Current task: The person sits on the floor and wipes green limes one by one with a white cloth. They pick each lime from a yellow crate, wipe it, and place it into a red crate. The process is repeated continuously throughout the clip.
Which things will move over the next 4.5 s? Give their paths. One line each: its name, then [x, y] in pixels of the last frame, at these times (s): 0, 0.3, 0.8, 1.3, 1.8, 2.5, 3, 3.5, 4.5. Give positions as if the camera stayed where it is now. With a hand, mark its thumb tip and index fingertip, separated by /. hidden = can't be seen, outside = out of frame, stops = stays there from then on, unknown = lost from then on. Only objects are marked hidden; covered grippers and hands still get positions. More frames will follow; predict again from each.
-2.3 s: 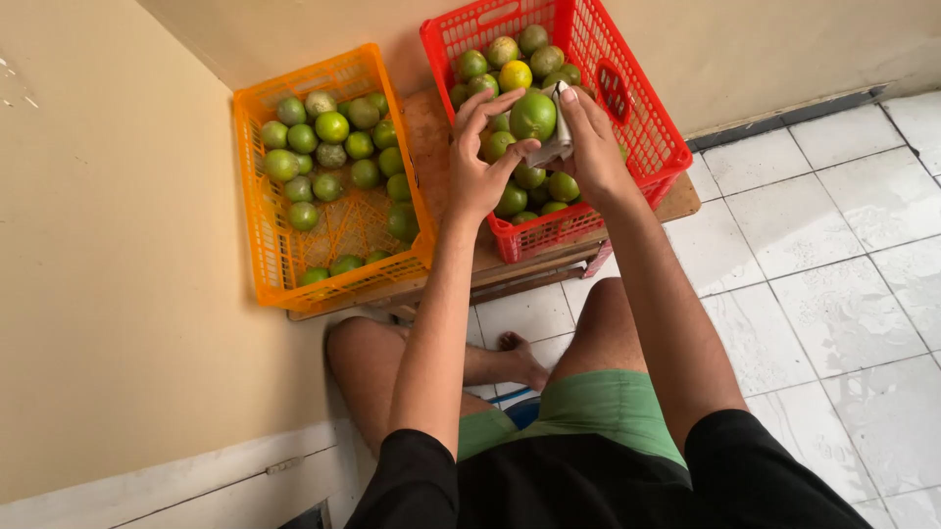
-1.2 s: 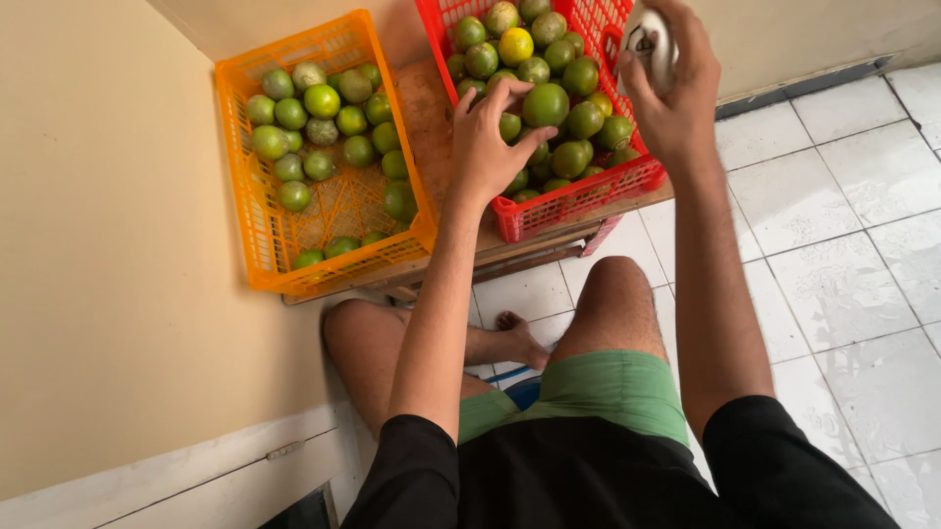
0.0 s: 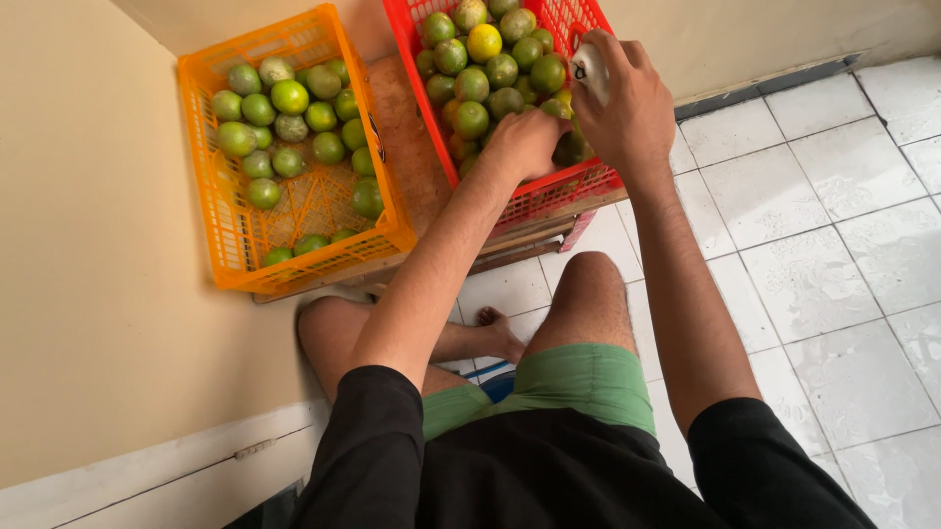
green lime: [344, 237] [344, 237] [344, 237] [335, 227] [326, 217] [253, 192] [258, 192] [265, 188] [257, 183]
left hand: [554, 160]/[570, 140] [547, 168]/[531, 149] [345, 206]/[328, 182] [349, 241]/[351, 232] [335, 207]/[335, 201] [290, 194]/[255, 183] [291, 195]/[261, 191] [296, 193]/[254, 189] [286, 193]/[262, 194]
right hand: [574, 86]/[586, 39] [579, 84]/[587, 41] [576, 87]/[584, 45] [572, 90]/[577, 54] [574, 94]/[580, 59] stops

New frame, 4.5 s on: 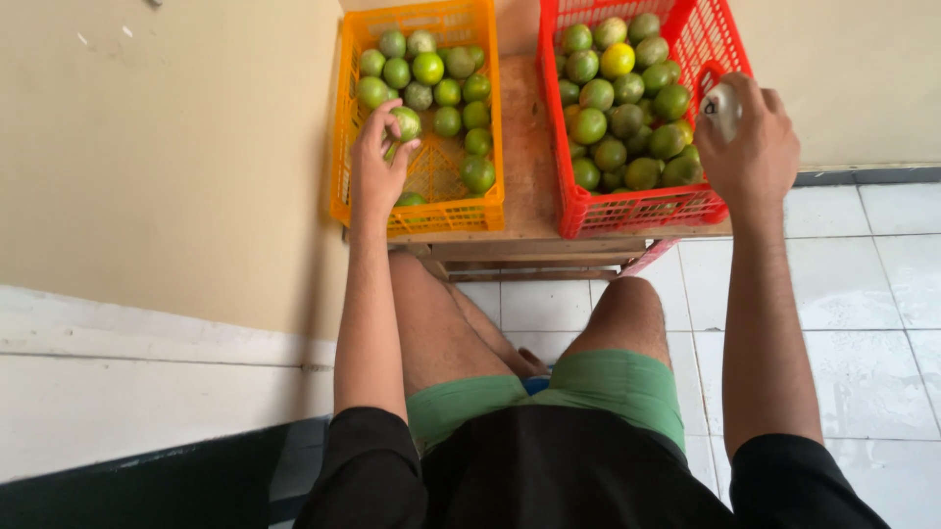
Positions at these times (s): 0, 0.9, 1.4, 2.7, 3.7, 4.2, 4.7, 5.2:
white cloth: [720, 110] [651, 98] [670, 78] [674, 76] [668, 89] [654, 81] [673, 82] [677, 74]
green lime: [404, 123] [621, 104] [632, 89] [638, 97] [638, 90] [627, 95] [637, 91] [642, 87]
left hand: [416, 142]/[399, 137] [634, 117]/[645, 86] [640, 110]/[640, 69] [646, 117]/[639, 76] [647, 111]/[643, 77] [641, 116]/[631, 81] [643, 122]/[635, 78] [641, 108]/[654, 60]
right hand: [706, 116]/[725, 84] [626, 106]/[634, 68] [660, 77]/[653, 62] [659, 81]/[660, 45] [675, 68]/[659, 66] [634, 110]/[639, 58] [663, 74]/[658, 54] [657, 79]/[667, 43]

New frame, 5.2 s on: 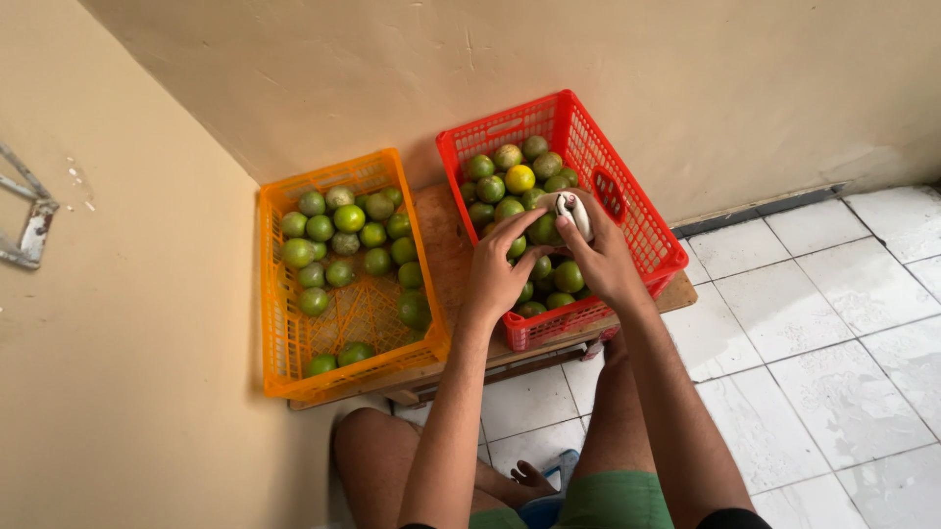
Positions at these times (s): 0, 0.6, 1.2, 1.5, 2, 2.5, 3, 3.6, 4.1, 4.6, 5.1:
white cloth: [570, 213] [572, 213] [566, 216] [551, 218] [568, 214] [566, 218] [566, 216] [572, 211] [563, 206] [558, 223] [564, 219]
left hand: [549, 245]/[548, 204] [556, 245]/[554, 206] [552, 250]/[551, 212] [542, 248]/[536, 207] [547, 248]/[543, 205] [549, 251]/[528, 216] [557, 247]/[538, 208] [553, 246]/[537, 215] [554, 245]/[530, 213] [554, 250]/[517, 226] [547, 248]/[528, 219]
right hand: [555, 221]/[554, 188] [556, 218]/[554, 194] [546, 225]/[546, 189] [537, 241]/[533, 198] [554, 207]/[552, 191] [548, 219]/[548, 193] [545, 222]/[548, 190] [556, 213]/[541, 195] [564, 208]/[557, 186] [554, 210]/[538, 204] [561, 219]/[557, 188]

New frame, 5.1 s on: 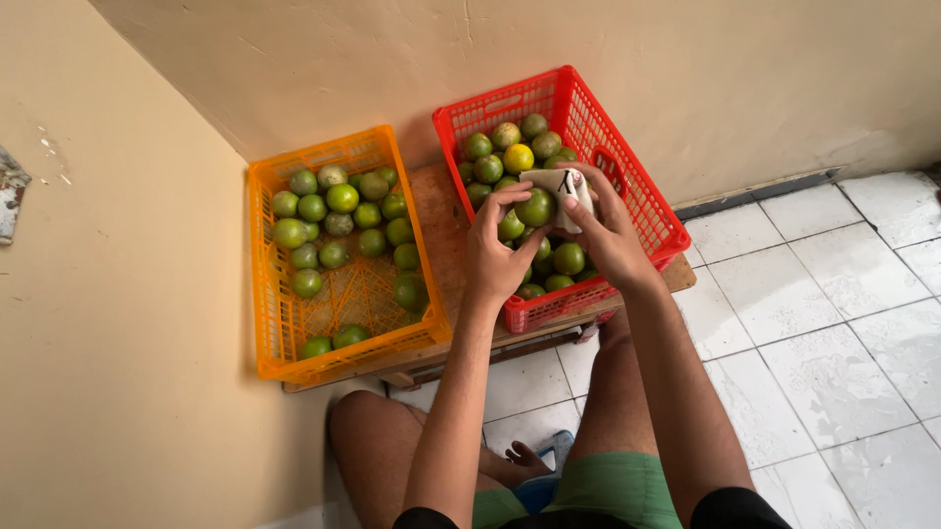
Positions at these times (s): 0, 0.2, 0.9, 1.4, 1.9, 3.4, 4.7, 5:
white cloth: [568, 195] [552, 224] [569, 201] [565, 203] [558, 201] [573, 200] stops
left hand: [551, 225]/[532, 194] [562, 230]/[534, 203] [545, 222]/[528, 189] [546, 224]/[516, 196] [554, 234]/[540, 199] [544, 219]/[536, 182] [557, 239]/[535, 215] [563, 237]/[545, 199]
right hand: [566, 195]/[561, 162] [562, 190]/[540, 188] [558, 194]/[546, 168] [552, 207]/[553, 164] [540, 228]/[541, 179] [547, 205]/[544, 189] [569, 199]/[541, 193] [569, 200]/[534, 200]

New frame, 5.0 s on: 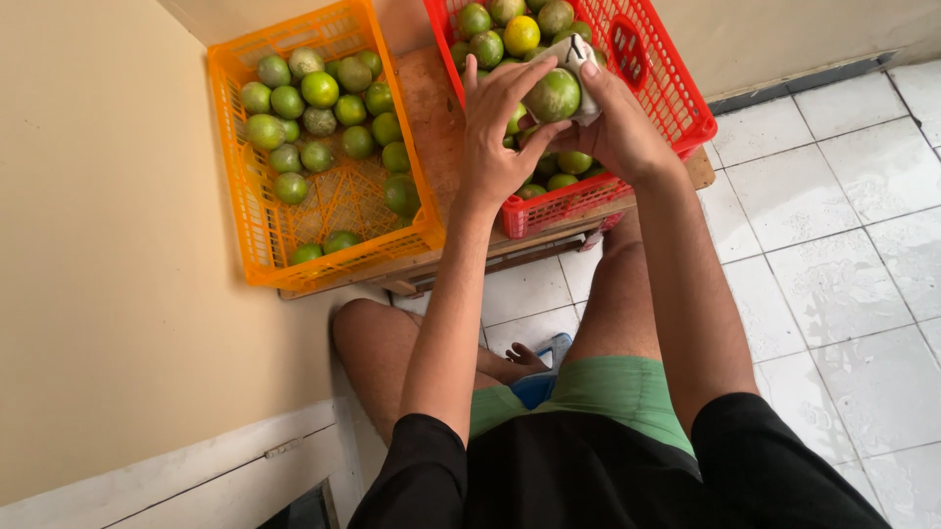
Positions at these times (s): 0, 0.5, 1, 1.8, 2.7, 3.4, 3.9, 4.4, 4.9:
white cloth: [578, 73] [564, 73] [566, 113] [572, 95] [594, 71] [592, 89] [593, 91] [625, 79] [625, 80]
green lime: [553, 94] [541, 99] [547, 95] [537, 85] [542, 147] [548, 170] stops
left hand: [570, 116]/[551, 64] [558, 112]/[538, 68] [563, 119]/[538, 74] [549, 105]/[529, 68] [556, 162]/[538, 129] [561, 166]/[535, 133] [556, 146]/[533, 149] [302, 242]/[320, 233] [319, 259]/[330, 237]
right hand: [580, 65]/[539, 71] [547, 108]/[552, 45] [579, 70]/[550, 67] [563, 66]/[546, 72] [597, 79]/[608, 37] [588, 98]/[598, 64] [597, 95]/[592, 52] [654, 59]/[628, 59] [651, 84]/[625, 59]

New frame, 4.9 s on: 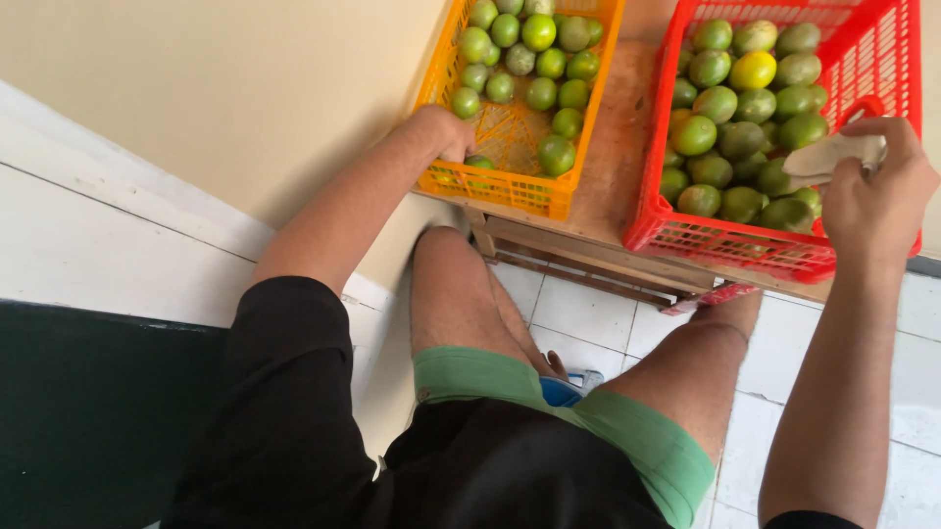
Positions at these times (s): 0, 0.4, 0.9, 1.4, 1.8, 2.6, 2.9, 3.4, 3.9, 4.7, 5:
white cloth: [835, 156] [832, 159] [831, 157] [833, 157] [829, 160] [821, 162] [820, 162] [824, 158] [825, 159] [855, 144] [851, 141]
green lime: [478, 166] [520, 153] [530, 149] [534, 145] [534, 148] [519, 157] [520, 159] [520, 155] stops
green lime: [446, 161] [446, 161] hidden hidden hidden hidden hidden hidden hidden hidden [504, 99]
left hand: [452, 170]/[468, 160] [504, 136]/[503, 138] [544, 162]/[551, 148] [545, 161]/[547, 151] [544, 162]/[545, 152] [543, 153]/[546, 149] [544, 148]/[545, 152] [547, 147]/[537, 148] [509, 143]/[518, 134] [484, 161]/[474, 134] [520, 116]/[510, 102]
right hand: [862, 172]/[849, 135] [863, 174]/[845, 139] [864, 173]/[843, 136] [864, 176]/[843, 136] [860, 174]/[839, 138] [849, 174]/[835, 141] [848, 170]/[837, 135] [850, 169]/[837, 135] [853, 169]/[840, 135] [870, 163]/[936, 80] [856, 159]/[917, 112]

